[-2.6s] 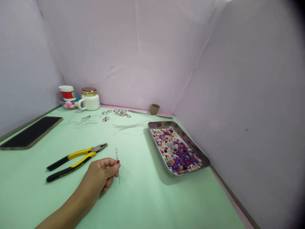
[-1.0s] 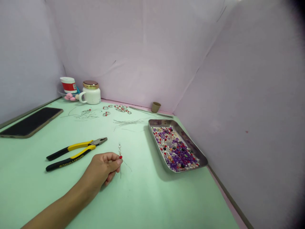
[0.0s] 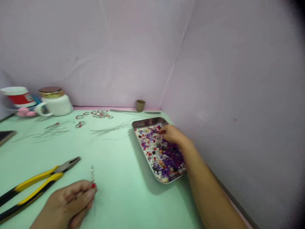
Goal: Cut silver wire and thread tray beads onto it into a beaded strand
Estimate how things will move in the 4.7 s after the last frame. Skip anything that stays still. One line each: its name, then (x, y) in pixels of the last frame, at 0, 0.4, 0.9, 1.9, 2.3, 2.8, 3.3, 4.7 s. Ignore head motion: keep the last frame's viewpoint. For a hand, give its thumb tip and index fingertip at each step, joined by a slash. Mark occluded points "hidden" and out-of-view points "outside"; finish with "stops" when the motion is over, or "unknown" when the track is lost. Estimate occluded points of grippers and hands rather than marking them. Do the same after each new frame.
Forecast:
silver wire strand with red and white beads: (93, 184) (96, 186) (97, 186) (98, 184) (98, 184) (99, 183) (97, 186) (100, 183)
left hand: (100, 186)/(97, 195) (98, 188)/(92, 202) (99, 188)/(94, 201) (101, 187)/(97, 198) (103, 188)/(97, 199) (102, 187)/(99, 196) (100, 188)/(97, 196) (101, 188)/(99, 193)
right hand: (166, 138)/(160, 135) (164, 140)/(159, 138) (165, 144)/(161, 142) (167, 139)/(164, 137) (165, 136)/(161, 135) (165, 134)/(161, 132) (161, 134)/(159, 130) (166, 141)/(162, 141)

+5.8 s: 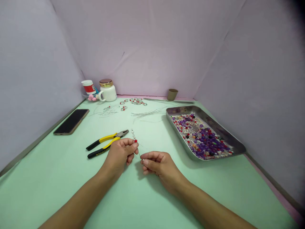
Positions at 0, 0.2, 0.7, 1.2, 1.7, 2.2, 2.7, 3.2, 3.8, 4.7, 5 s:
silver wire strand with red and white beads: (135, 141) (135, 143) (140, 145) (140, 145) (140, 146) (142, 145) (141, 145) (139, 144) (140, 143) (140, 145) (141, 146)
small silver bead: hidden hidden hidden hidden hidden hidden hidden (186, 125) (148, 162) stops
left hand: (140, 144)/(136, 151) (141, 145)/(137, 154) (144, 146)/(139, 154) (143, 147)/(139, 153) (143, 148)/(140, 153) (146, 148)/(141, 154) (143, 146)/(141, 154) (142, 147)/(138, 153) (143, 146)/(142, 151) (143, 147)/(143, 153) (144, 149)/(143, 155)
right hand: (140, 162)/(140, 160) (160, 148)/(159, 147) (203, 123)/(201, 123) (199, 129)/(194, 130) (201, 124)/(197, 123) (198, 127)/(195, 127) (197, 112)/(189, 111) (185, 127)/(185, 126) (148, 164)/(146, 161) stops

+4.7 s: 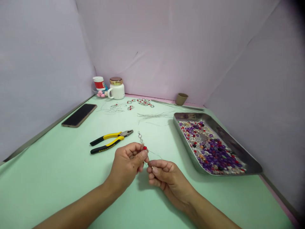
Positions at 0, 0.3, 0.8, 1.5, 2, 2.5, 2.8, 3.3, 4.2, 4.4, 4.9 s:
silver wire strand with red and white beads: (144, 148) (146, 149) (145, 153) (148, 156) (150, 159) (154, 163) (153, 160) (152, 159) (148, 153) (149, 155) (151, 157)
left hand: (148, 151)/(147, 156) (149, 153)/(147, 159) (148, 156)/(144, 161) (150, 161)/(146, 163) (152, 164)/(149, 168) (158, 169)/(155, 176) (155, 164)/(152, 171) (156, 162)/(152, 166) (151, 156)/(149, 161) (152, 158)/(150, 163) (155, 161)/(154, 167)
right hand: (152, 170)/(149, 164) (152, 169)/(148, 165) (149, 170)/(151, 168) (159, 174)/(154, 165) (158, 168)/(152, 166) (162, 165)/(159, 165) (161, 169)/(156, 169) (157, 174)/(154, 178) (158, 171)/(155, 172) (159, 175)/(161, 187) (158, 179)/(158, 189)

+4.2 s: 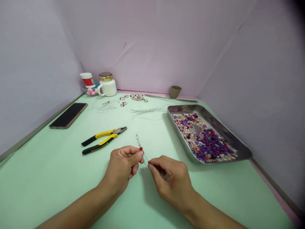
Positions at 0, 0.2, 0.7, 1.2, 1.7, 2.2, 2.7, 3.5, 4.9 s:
silver wire strand with red and white beads: (141, 149) (142, 151) (145, 153) (150, 161) (153, 158) (156, 154) (158, 151) (154, 157) (150, 158)
left hand: (144, 152)/(142, 157) (145, 154)/(143, 159) (149, 156)/(148, 162) (151, 164)/(147, 168) (150, 166)/(147, 168) (146, 166)/(150, 171) (153, 174)/(159, 175) (143, 165)/(149, 172) (147, 169)/(149, 170)
right hand: (152, 166)/(149, 167) (152, 170)/(155, 181) (152, 174)/(153, 183) (151, 158)/(150, 156) (148, 161)/(154, 162) (150, 156)/(155, 157) (152, 155)/(156, 155) (150, 166)/(157, 160) (148, 163)/(153, 162)

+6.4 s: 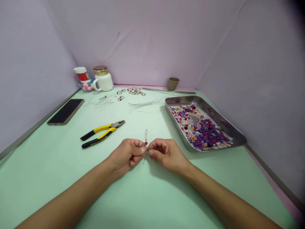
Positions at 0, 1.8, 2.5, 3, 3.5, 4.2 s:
right hand: (149, 152)/(149, 153) (211, 113)/(206, 113) (212, 121)/(205, 120) (211, 122)/(205, 121) (202, 124)/(194, 124) (204, 120)/(199, 119)

